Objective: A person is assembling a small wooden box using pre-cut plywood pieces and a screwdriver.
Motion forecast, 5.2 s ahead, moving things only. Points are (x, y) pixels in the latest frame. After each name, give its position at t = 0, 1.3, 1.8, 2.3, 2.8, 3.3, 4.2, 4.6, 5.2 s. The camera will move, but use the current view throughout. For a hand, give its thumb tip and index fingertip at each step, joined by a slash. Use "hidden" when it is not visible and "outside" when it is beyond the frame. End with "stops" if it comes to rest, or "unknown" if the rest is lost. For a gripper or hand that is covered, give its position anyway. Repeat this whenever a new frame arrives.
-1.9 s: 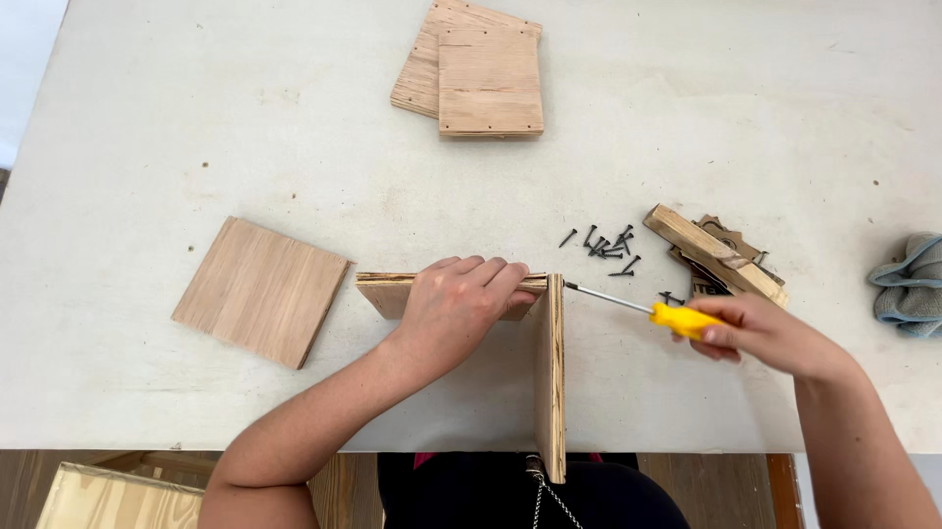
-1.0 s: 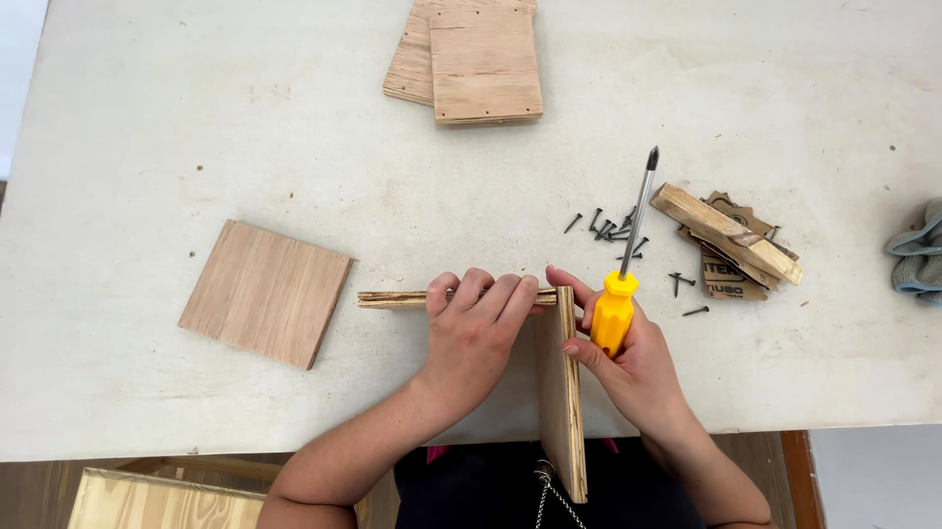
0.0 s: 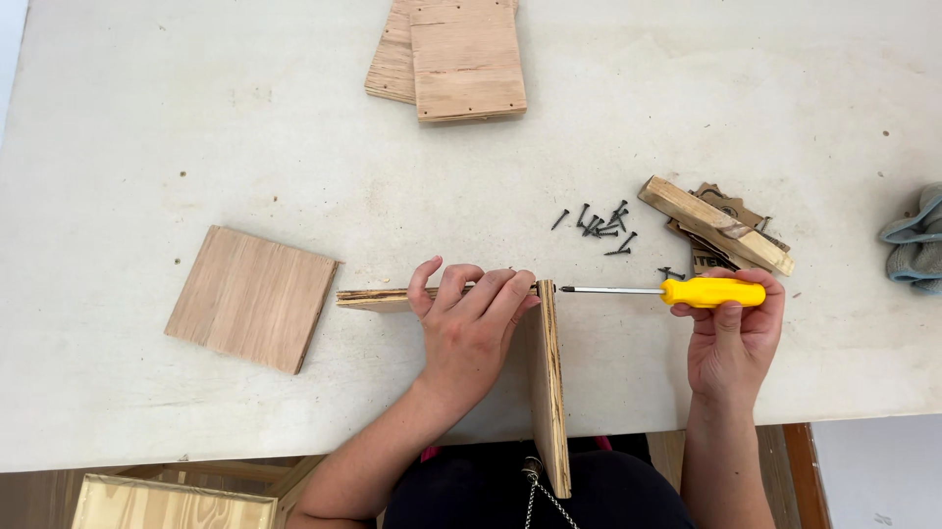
yellow-handled screwdriver: (671, 292) (674, 276) (674, 278) (670, 283) (681, 268) (702, 251) (603, 282) (600, 286) (659, 301)
left hand: (531, 280)/(523, 287) (514, 281)/(523, 284) (516, 278)/(526, 284) (516, 281)/(524, 284) (508, 276)/(526, 285) (537, 289)/(520, 274) (577, 360)/(545, 265) (569, 346)/(553, 270) (556, 342)/(529, 276)
right hand: (737, 298)/(742, 276) (734, 276)/(748, 246) (718, 285)/(706, 260) (715, 299)/(729, 266) (743, 261)/(719, 248) (703, 294)/(640, 302) (559, 371)/(564, 325) (617, 318)/(556, 327) (677, 311)/(693, 285)

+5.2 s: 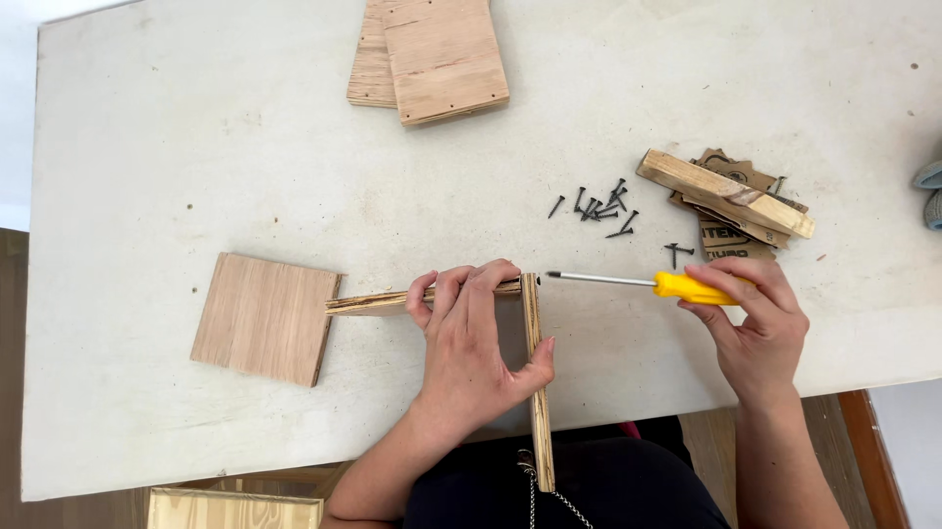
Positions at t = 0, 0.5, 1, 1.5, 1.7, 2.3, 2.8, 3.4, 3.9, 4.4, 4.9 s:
yellow-handled screwdriver: (662, 285) (662, 286) (663, 284) (664, 271) (670, 272) (668, 261) (666, 254) (675, 271) (660, 272) (673, 272) (670, 259)
left hand: (549, 342)/(513, 278) (548, 340)/(513, 275) (546, 341)/(513, 278) (548, 342)/(512, 280) (548, 343)/(512, 280) (498, 278)/(506, 277) (506, 286)/(508, 282) (511, 284)/(500, 277) (513, 287)/(499, 281) (507, 276)/(491, 276) (509, 280)/(494, 278)
right hand: (682, 293)/(695, 266) (681, 293)/(693, 272) (681, 293)/(694, 276) (687, 287)/(736, 258) (707, 288)/(747, 265) (722, 273)/(729, 237) (724, 256)/(723, 223) (721, 286)/(714, 252) (698, 266)/(682, 273) (711, 301)/(737, 259) (716, 263)/(709, 247)

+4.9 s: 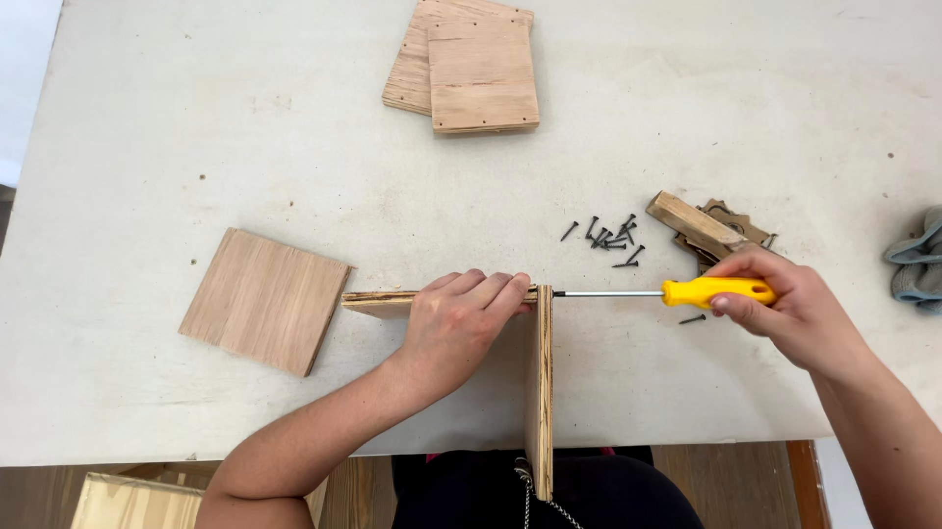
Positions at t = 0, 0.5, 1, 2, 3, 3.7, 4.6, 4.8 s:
yellow-handled screwdriver: (671, 292) (663, 326) (605, 307) (590, 310) (674, 309) (658, 315) stops
left hand: (528, 289)/(515, 286) (528, 296)/(513, 286) (506, 304)/(499, 283) (565, 369)/(540, 286) (565, 396)/(517, 291) stops
right hand: (714, 301)/(708, 286) (700, 340)/(671, 342) (591, 333)/(563, 328) (592, 329)/(561, 330) (716, 325)/(726, 314) (726, 326)/(722, 309) stops

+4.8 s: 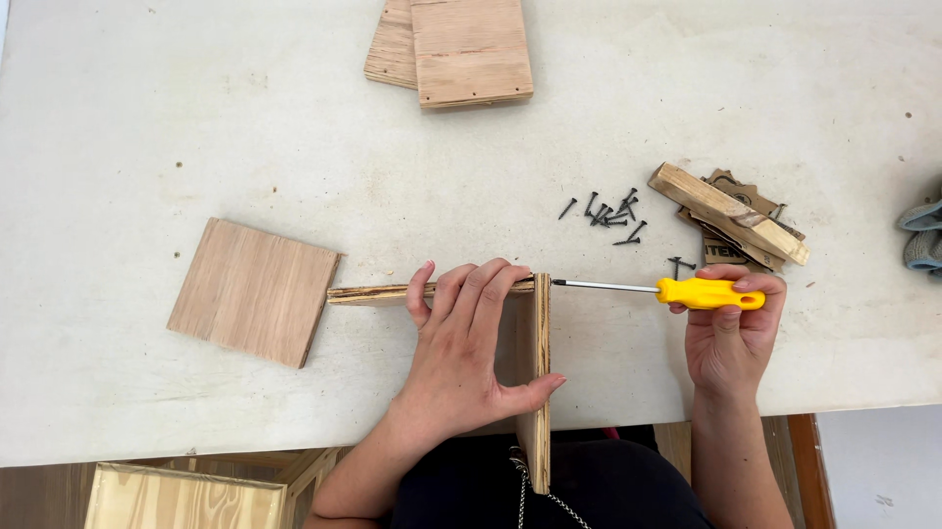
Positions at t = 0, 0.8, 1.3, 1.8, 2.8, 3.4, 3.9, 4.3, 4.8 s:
yellow-handled screwdriver: (667, 291) (676, 276) (677, 277) (664, 273) (668, 270) (649, 288) (582, 281) (573, 277) (617, 290)
left hand: (566, 378)/(523, 274) (564, 382)/(525, 272) (562, 378)/(524, 273) (557, 376)/(517, 273) (507, 275)/(504, 275) (512, 280)/(506, 269) (511, 295)/(489, 276) (510, 294)/(491, 272) (425, 311)/(354, 258)
right hand: (735, 303)/(739, 288) (733, 279)/(737, 262) (729, 294)/(747, 257) (718, 266)/(719, 272) (726, 287)/(727, 250) (685, 319)/(669, 278) (566, 321)/(552, 325) (561, 314)/(545, 317) (596, 318)/(578, 322)

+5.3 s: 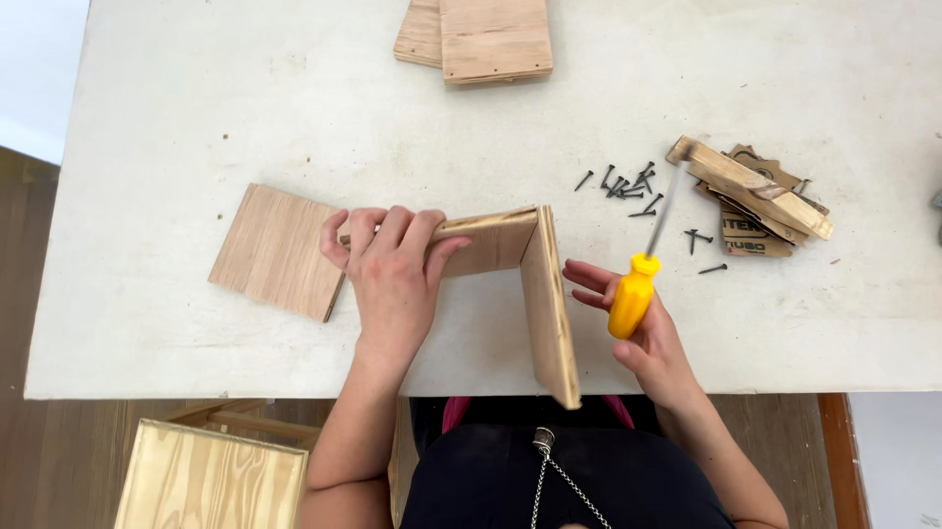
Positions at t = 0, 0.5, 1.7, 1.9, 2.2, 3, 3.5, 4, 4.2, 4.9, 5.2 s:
yellow-handled screwdriver: (646, 262) (645, 331) (681, 244) (751, 242) (752, 251) (750, 260) stops
L-shaped joined plywood panels: (539, 262) (546, 258) (542, 260) (541, 260) (541, 261) (590, 230) (593, 224) (588, 232) (586, 235) (588, 242) (524, 241)
left hand: (468, 243)/(443, 227) (482, 222)/(450, 221) (412, 253)/(365, 206) (397, 253)/(354, 200) (393, 233)/(372, 186) (456, 192)/(449, 185) (462, 193)/(453, 183) (464, 169)/(460, 157) (463, 165)/(461, 155) (571, 364)/(566, 304) (443, 276)/(445, 258)
right hand: (608, 349)/(595, 301) (566, 409)/(597, 343) (687, 271)/(708, 257) (758, 270)/(786, 252) (751, 271)/(791, 256) (568, 332)/(630, 252) (612, 337)/(612, 301) (548, 373)/(612, 259) (592, 365)/(630, 240) (590, 274)/(592, 213) (595, 271)/(579, 244)

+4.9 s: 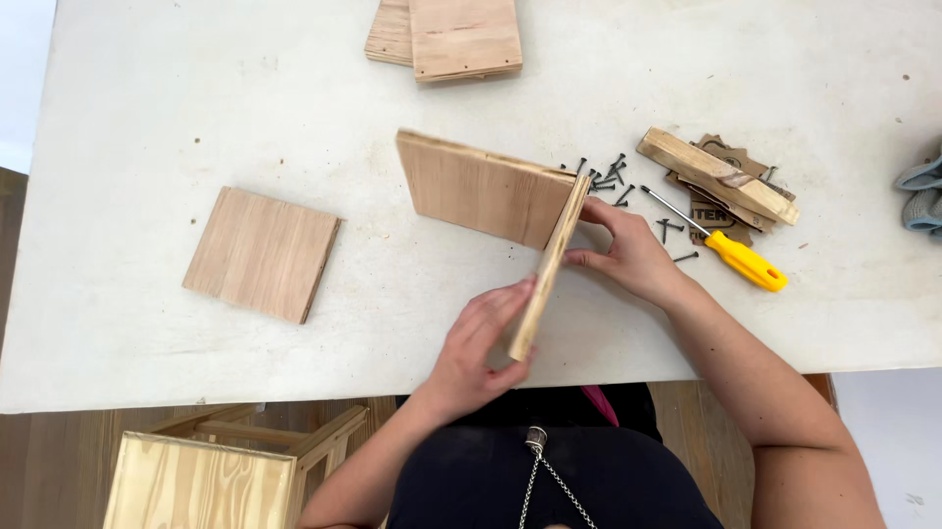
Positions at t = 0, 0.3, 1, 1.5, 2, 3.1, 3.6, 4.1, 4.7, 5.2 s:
L-shaped joined plywood panels: (556, 228) (494, 230) (470, 235) (461, 241) (461, 238) (465, 248) (477, 259) (472, 262) (482, 271) (484, 268)
black screw: (554, 172) (554, 172) (554, 172) (554, 172) (554, 172) (554, 172) (554, 172) (551, 276) (531, 270) (532, 269)
left hand: (539, 348)/(532, 288) (413, 267)/(415, 249) (342, 218)/(356, 206) (331, 223)/(354, 212) (336, 229)/(356, 218) (384, 259)/(375, 239) (397, 278)/(388, 263) (404, 304)/(390, 236) (435, 310)/(427, 284) (436, 307)/(429, 281)
right hand: (559, 259)/(559, 200) (563, 257)/(548, 230) (506, 134)/(496, 164) (507, 133)/(497, 165) (509, 129)/(498, 162) (512, 131)/(498, 165) (565, 170)/(556, 158) (556, 291)/(552, 274) (537, 287)/(543, 287) (537, 284)/(543, 285)

